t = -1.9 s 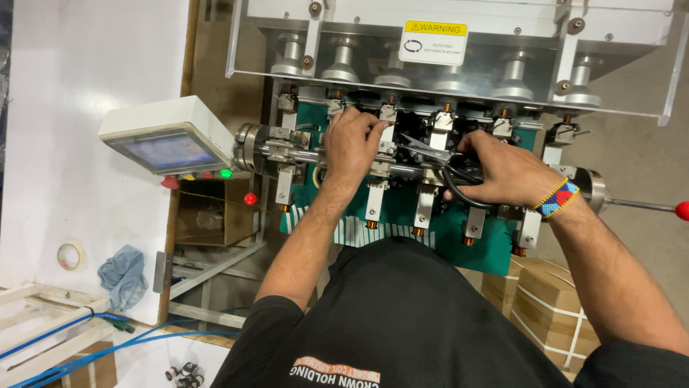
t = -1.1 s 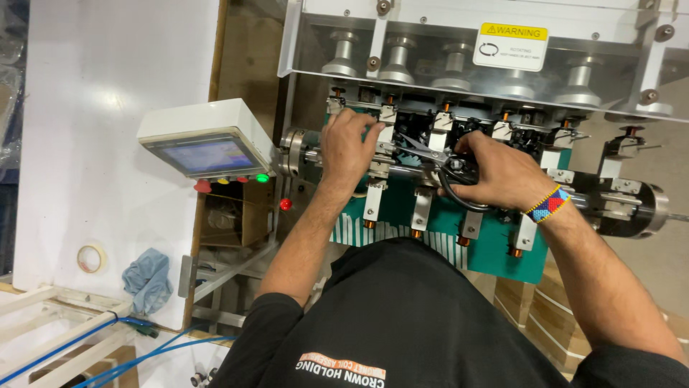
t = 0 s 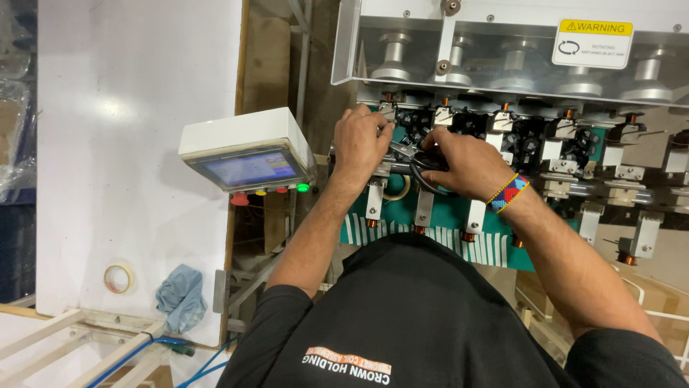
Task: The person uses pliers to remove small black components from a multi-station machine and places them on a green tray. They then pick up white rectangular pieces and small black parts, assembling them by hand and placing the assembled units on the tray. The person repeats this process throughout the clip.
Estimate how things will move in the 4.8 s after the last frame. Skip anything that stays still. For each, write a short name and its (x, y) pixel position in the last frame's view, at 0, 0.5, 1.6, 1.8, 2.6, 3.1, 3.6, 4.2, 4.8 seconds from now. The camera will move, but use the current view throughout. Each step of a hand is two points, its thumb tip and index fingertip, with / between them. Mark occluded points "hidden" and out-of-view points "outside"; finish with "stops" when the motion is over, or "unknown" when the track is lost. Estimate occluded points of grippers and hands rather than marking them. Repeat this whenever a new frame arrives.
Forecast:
black-handled scissors: (416, 162) (470, 270) hidden hidden hidden hidden hidden hidden hidden
copper coil on black bobbin: (627, 259) (627, 259) (627, 259) (626, 259) (625, 259) (526, 283) (480, 263) (508, 270) (483, 263)
left hand: (391, 125)/(384, 125) (391, 125)/(377, 127) (587, 265)/(591, 240) (622, 253)/(608, 211) (546, 273)/(551, 270) (509, 297)/(521, 286) (466, 260)/(469, 241) (484, 266)/(488, 248) (469, 264)/(458, 248)
right hand: (424, 179)/(430, 146) (479, 282)/(476, 265) (500, 262)/(499, 250) (522, 276)/(519, 264) (607, 237)/(581, 240) (518, 266)/(508, 286) (490, 271)/(473, 281) (498, 271)/(489, 280) (504, 248)/(507, 232)

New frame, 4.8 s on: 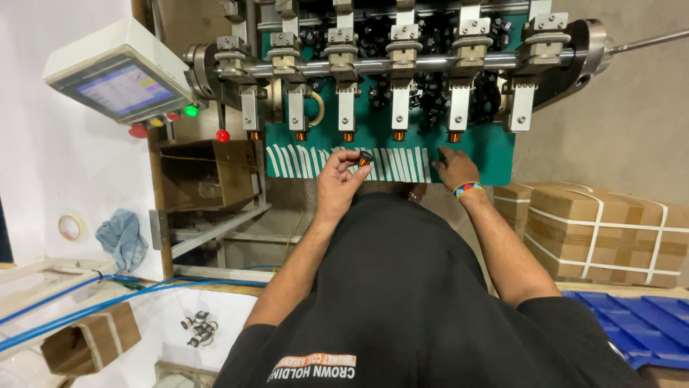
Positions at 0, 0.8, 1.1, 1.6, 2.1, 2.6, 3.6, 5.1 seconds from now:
copper coil on black bobbin: (364, 160) (379, 165) (361, 168) (360, 165) (385, 172) (438, 180) hidden (467, 150)
copper coil on black bobbin: (455, 137) (455, 137) (455, 137) (455, 137) (455, 137) (455, 137) (452, 145) (392, 161)
white tape strip: (427, 165) (385, 190) (377, 186) (373, 172) (393, 174) hidden hidden hidden
left hand: (368, 171)/(360, 157) (380, 179)/(385, 148) (368, 178)/(369, 159) (356, 167)/(367, 160) (386, 183)/(390, 143) (423, 183)/(414, 163) (424, 189)/(429, 182) (391, 167)/(385, 152)
right hand: (421, 159)/(427, 144) (383, 168)/(384, 152) (380, 183)/(384, 176) (374, 164)/(375, 160) (397, 167)/(398, 161) (436, 179)/(436, 170) (453, 132)/(437, 145) (381, 189)/(377, 201)

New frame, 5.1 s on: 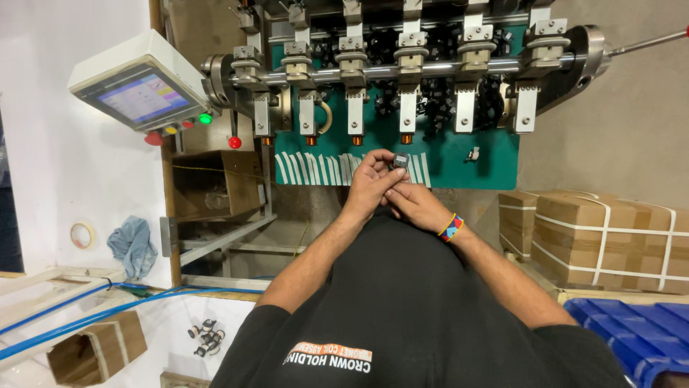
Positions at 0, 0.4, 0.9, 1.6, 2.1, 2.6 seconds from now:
copper coil on black bobbin: (399, 163) (384, 177) (376, 168) (366, 168) (396, 180) (410, 184)
white tape strip: (425, 169) (425, 169) (389, 194) (383, 179) (395, 178) hidden
left hand: (398, 170)/(392, 157) (386, 186)/(378, 172) (383, 181)/(380, 155) (373, 177)/(374, 157) (391, 182)/(398, 167) (411, 195)/(404, 159)
right hand: (388, 193)/(384, 204) (423, 156)/(425, 140) (395, 192)/(396, 184) (389, 196)/(388, 198) (407, 168)/(408, 161) (416, 191)/(416, 179)

